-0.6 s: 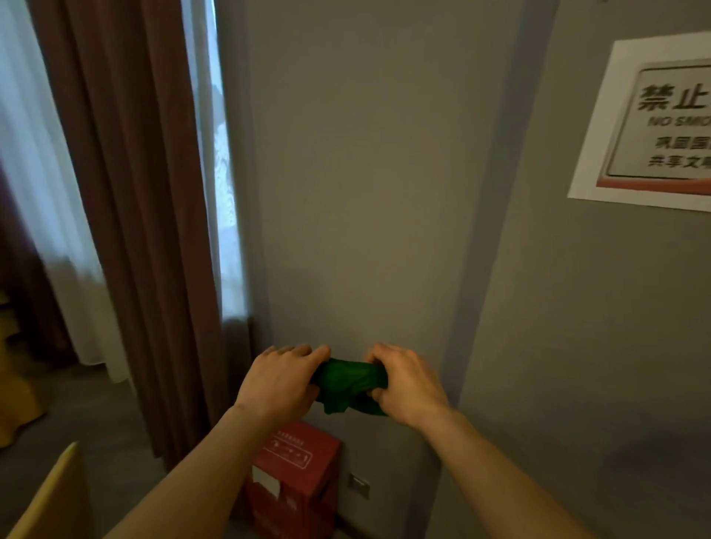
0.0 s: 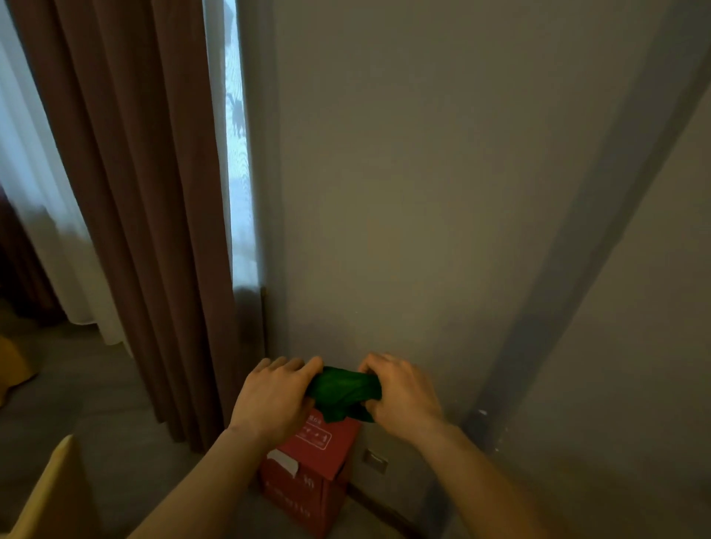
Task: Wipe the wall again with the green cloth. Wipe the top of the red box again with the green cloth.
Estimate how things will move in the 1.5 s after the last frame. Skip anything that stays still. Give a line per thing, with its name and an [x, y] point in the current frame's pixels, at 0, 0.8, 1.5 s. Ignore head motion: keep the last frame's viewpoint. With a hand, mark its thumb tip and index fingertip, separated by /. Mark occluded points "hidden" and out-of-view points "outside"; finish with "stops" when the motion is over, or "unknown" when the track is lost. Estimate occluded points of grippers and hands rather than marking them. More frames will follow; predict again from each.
green cloth: [343, 392] [335, 383] [325, 424]
left hand: [319, 391]/[321, 370] [327, 391]/[327, 373] [309, 433]/[315, 418]
right hand: [367, 397]/[359, 379] [344, 390]/[342, 376] [336, 438]/[332, 420]

